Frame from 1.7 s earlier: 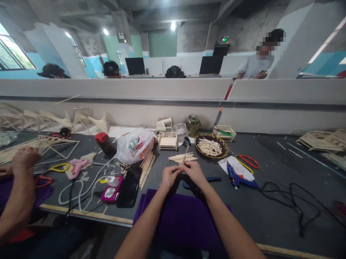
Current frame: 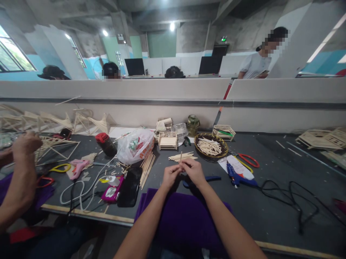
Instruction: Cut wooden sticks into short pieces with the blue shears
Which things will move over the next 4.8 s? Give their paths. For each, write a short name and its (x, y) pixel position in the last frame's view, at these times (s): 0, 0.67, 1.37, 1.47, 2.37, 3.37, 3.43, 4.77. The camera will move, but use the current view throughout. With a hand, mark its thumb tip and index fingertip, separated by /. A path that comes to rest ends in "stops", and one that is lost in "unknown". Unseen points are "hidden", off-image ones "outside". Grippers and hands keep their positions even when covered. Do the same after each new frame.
blue shears: (200, 183) (200, 183) (196, 181) (196, 175) (192, 174) (191, 172) (191, 172) (197, 178)
left hand: (183, 170)/(184, 173) (184, 169)/(185, 172) (180, 169)/(179, 170) (179, 169)/(179, 170) (174, 173)/(181, 169) (174, 175)/(177, 179) (174, 175)/(177, 179) (177, 177)/(182, 178)
right hand: (181, 164)/(178, 164) (182, 163)/(179, 163) (203, 188)/(199, 176) (202, 185)/(199, 171) (194, 184)/(191, 170) (189, 180)/(191, 180) (189, 180)/(191, 180) (196, 185)/(195, 172)

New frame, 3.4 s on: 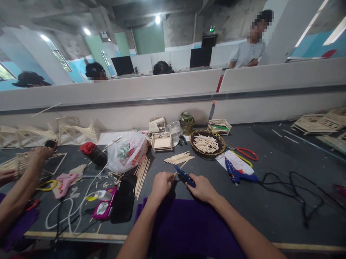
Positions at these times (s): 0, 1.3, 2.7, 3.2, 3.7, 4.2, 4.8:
blue shears: (187, 178) (190, 182) (199, 197) (196, 196) (200, 200) (204, 208) (192, 190)
long wooden stick: (177, 171) (178, 173) (182, 183) (179, 181) (183, 183) (184, 190) (177, 176)
medium-length wooden stick: (175, 173) (176, 176) (180, 186) (176, 184) (180, 186) (181, 192) (175, 178)
left hand: (171, 180)/(174, 184) (173, 183)/(179, 184) (183, 188)/(180, 195) (178, 187)/(176, 194) (181, 190)/(180, 197) (182, 195)/(181, 203) (171, 183)/(174, 189)
right hand: (188, 183)/(189, 183) (195, 190)/(192, 175) (194, 199)/(195, 200) (190, 195)/(192, 198) (192, 201)/(196, 204) (193, 200)/(199, 210) (184, 189)/(185, 191)

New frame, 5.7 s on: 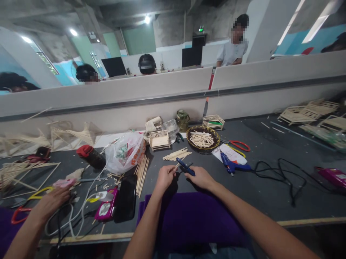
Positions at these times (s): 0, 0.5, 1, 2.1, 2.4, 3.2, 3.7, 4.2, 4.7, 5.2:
blue shears: (187, 169) (186, 169) (185, 171) (192, 163) (194, 165) (184, 169) (188, 171) (200, 179) (198, 178) (189, 175)
long wooden stick: (177, 165) (177, 165) hidden (181, 158) (181, 166) (177, 176) (175, 174) (177, 171) (177, 171) (175, 176)
medium-length wooden stick: (176, 168) (175, 167) hidden (169, 165) (163, 160) (161, 166) stops
right hand: (186, 174)/(186, 172) (185, 174)/(187, 174) (185, 176)/(187, 174) (189, 167)/(192, 171) (193, 170)/(196, 175) (194, 174)/(190, 170) (201, 182)/(199, 179) (211, 171)/(218, 180) (210, 171)/(216, 188) (203, 180)/(212, 194)

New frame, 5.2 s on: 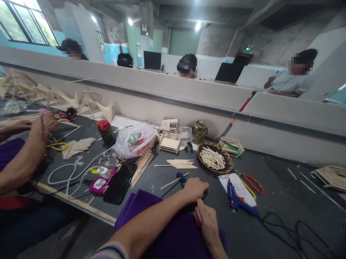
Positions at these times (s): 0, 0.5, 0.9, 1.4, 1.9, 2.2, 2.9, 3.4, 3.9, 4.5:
blue shears: (188, 186) (195, 197) (194, 197) (194, 198) (185, 187) (185, 186) (217, 187) (207, 200) (213, 205) (213, 205)
long wooden stick: (175, 181) (174, 184) (172, 185) (173, 185) (153, 158) (151, 160) (146, 164) (155, 170) (157, 170) (174, 163)
short wooden stick piece: hidden hidden hidden hidden hidden hidden (186, 184) (186, 184) (183, 180) (194, 173)
left hand: (205, 191)/(206, 190) (205, 193)/(205, 192) (206, 194)/(204, 192) (205, 195)/(203, 193) (205, 196)/(202, 193) (204, 189)/(205, 188) (161, 173)/(155, 171) (155, 173)/(153, 171) (155, 173)/(153, 174) (169, 165)/(171, 164)
right hand: (203, 200)/(207, 219) (217, 195)/(219, 217) (217, 190)/(218, 211) (217, 189)/(217, 209) (207, 192)/(210, 209) (201, 199)/(203, 199) (223, 191)/(223, 192) (207, 218)/(206, 208) (187, 182)/(185, 183) (195, 174)/(192, 177)

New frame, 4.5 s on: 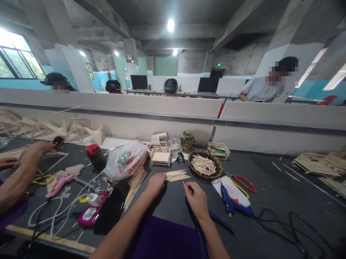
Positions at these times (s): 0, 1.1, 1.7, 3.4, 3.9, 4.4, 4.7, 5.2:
long wooden stick: (167, 178) (173, 182) (171, 186) stops
short wooden stick piece: (184, 184) (185, 189) (184, 197) hidden hidden hidden (173, 195) (173, 194)
left hand: (162, 181)/(165, 180) (180, 186)/(180, 175) (186, 204)/(188, 196) unknown
right hand: (186, 186)/(185, 189) (187, 192)/(185, 194) (184, 197)/(182, 202) (190, 204)/(187, 204) (189, 205)/(186, 205) (188, 206)/(185, 207) stops

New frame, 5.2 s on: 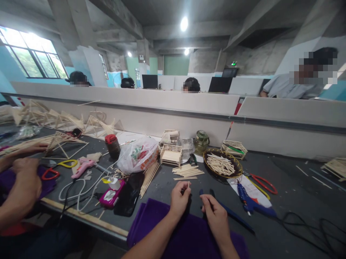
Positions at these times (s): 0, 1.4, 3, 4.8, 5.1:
short wooden stick piece: (189, 185) (185, 186) (189, 167) stops
left hand: (191, 189)/(192, 187) (188, 188)/(191, 189) (193, 167)/(193, 166) (194, 165)/(194, 167) (192, 165)/(193, 164)
right hand: (204, 198)/(200, 198) (204, 200)/(200, 190) (206, 190)/(203, 185) (215, 137)/(216, 135) (201, 146)/(201, 145)

